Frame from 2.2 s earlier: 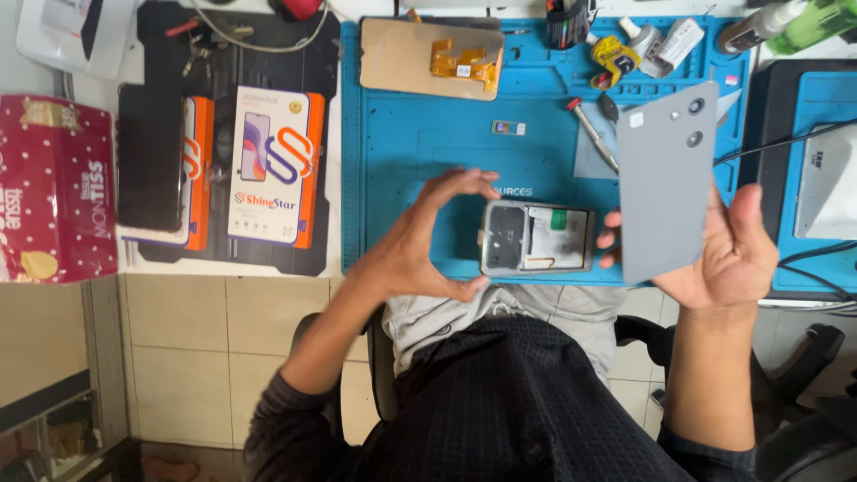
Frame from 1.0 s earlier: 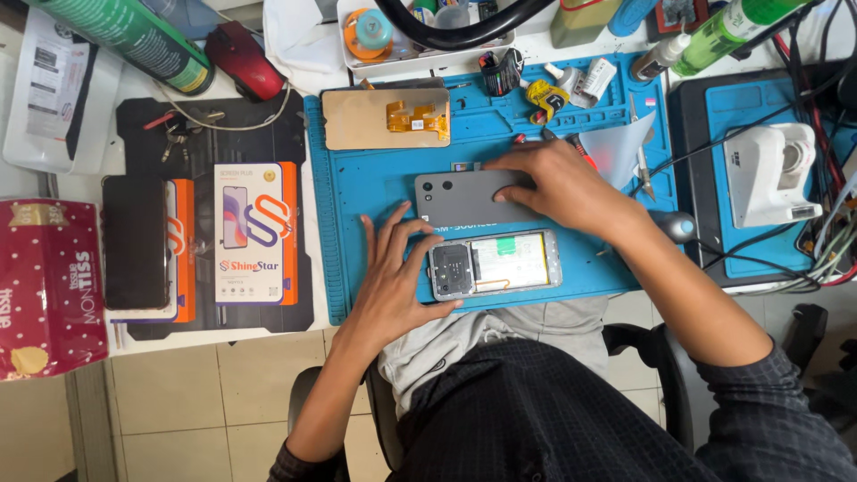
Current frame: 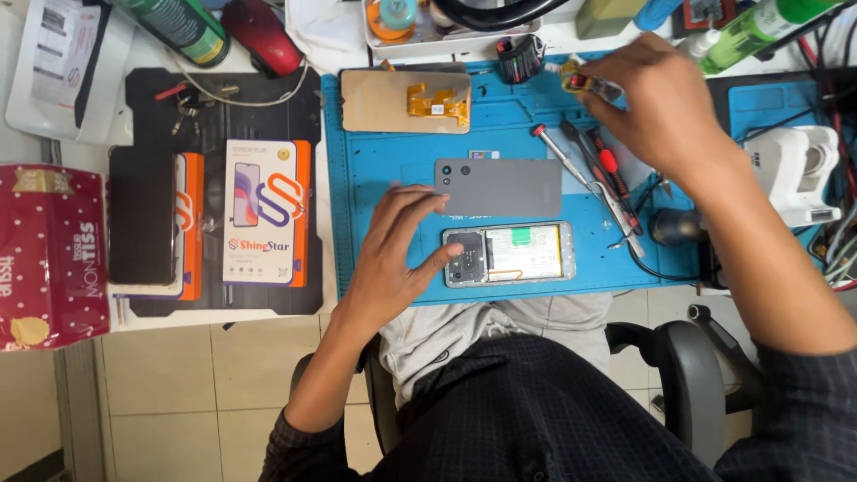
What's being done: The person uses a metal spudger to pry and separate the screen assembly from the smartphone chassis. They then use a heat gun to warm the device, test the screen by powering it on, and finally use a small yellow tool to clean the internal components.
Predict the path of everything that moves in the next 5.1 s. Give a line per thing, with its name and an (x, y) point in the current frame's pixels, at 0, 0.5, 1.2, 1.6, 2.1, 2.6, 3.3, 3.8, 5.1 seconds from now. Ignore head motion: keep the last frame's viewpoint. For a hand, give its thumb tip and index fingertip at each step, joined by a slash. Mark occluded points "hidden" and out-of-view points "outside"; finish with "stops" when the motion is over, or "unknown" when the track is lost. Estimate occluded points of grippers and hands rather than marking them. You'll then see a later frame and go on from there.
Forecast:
yellow glue tube: (578, 80) (507, 210) (520, 224) (517, 243) (519, 266) (532, 286) (488, 251) (480, 246) (484, 244)
small white tube cap: hidden (486, 225) (497, 224) (495, 236) (492, 254) (461, 254) (433, 217) (417, 195) (420, 198)
left hand: (463, 251)/(446, 197) (476, 233)/(475, 212) (498, 226)/(486, 216) (497, 239)/(491, 221) (498, 269)/(482, 253) (463, 235)/(437, 261) (434, 180)/(413, 199) (436, 192)/(415, 202) (437, 195)/(415, 204)
right hand: (577, 105)/(578, 83) (520, 234)/(504, 191) (516, 241)/(524, 199) (506, 271)/(509, 226) (506, 297)/(512, 251) (513, 307)/(517, 268) (504, 271)/(489, 237) (491, 267)/(478, 235) (490, 262)/(483, 235)

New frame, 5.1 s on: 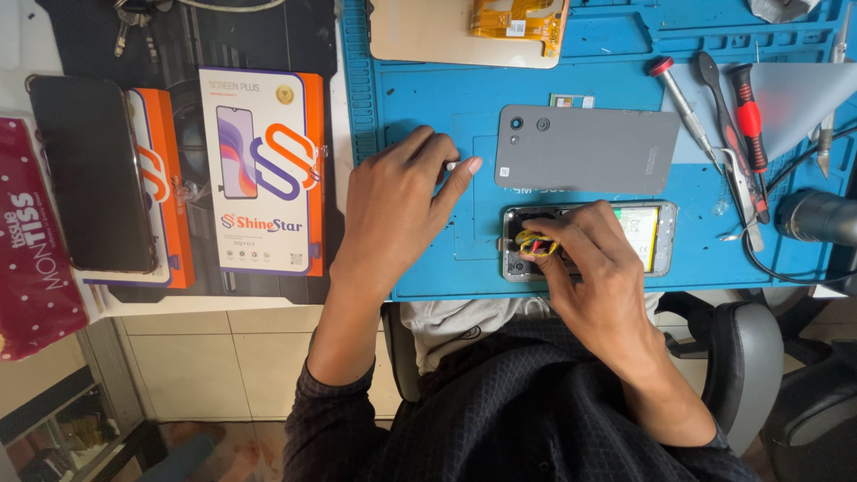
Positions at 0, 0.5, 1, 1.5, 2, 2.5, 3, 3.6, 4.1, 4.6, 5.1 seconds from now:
yellow glue tube: (536, 246) (538, 245) (540, 244) (541, 243) (546, 243) (549, 242) (553, 243) (561, 243) (572, 244) (561, 245) (577, 243)
right hand: (533, 251)/(530, 221) (535, 249)/(534, 220) (536, 249)/(536, 220) (544, 251)/(538, 218) (550, 248)/(542, 220) (552, 249)/(544, 219) (560, 249)/(549, 218) (559, 247)/(556, 219) (568, 245)/(567, 218) (563, 250)/(558, 221) (568, 247)/(572, 218)

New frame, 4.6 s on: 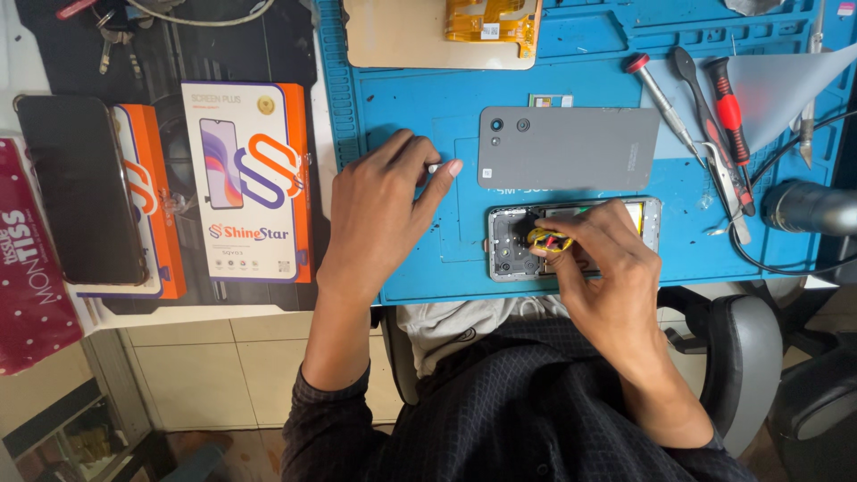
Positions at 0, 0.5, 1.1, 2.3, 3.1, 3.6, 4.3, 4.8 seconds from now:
yellow glue tube: (549, 241) (565, 238) (564, 239) (578, 238) (593, 237) (599, 235) (606, 235) (613, 235)
right hand: (552, 246)/(545, 217) (556, 243)/(558, 214) (560, 242)/(559, 214) (567, 240)/(575, 213) (581, 239)/(592, 213) (585, 239)/(596, 215) (591, 237)/(603, 214) (601, 242)/(611, 215)

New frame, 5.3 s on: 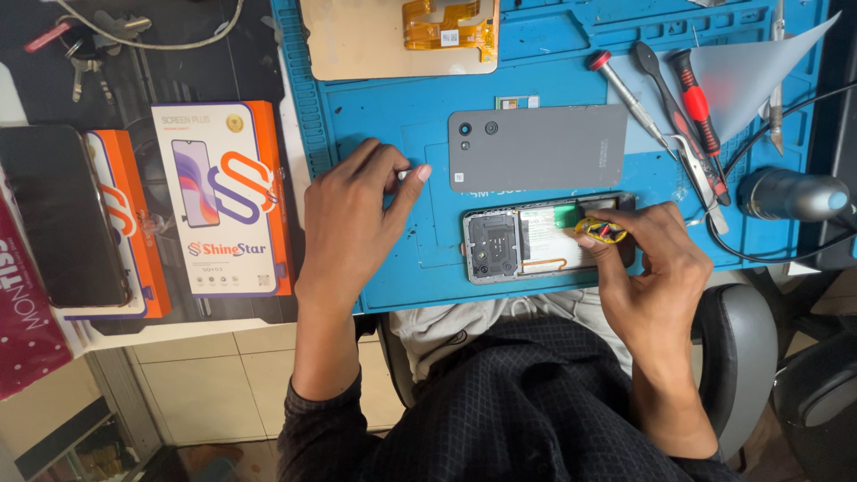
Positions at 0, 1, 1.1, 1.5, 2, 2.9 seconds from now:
yellow glue tube: (601, 232) (615, 229) (616, 228) (627, 228) (635, 225) (649, 223)
right hand: (586, 233)/(597, 210) (595, 230)/(610, 209) (596, 230)/(612, 209) (608, 227)/(622, 212) (615, 223)/(628, 207) (630, 222)/(643, 209)

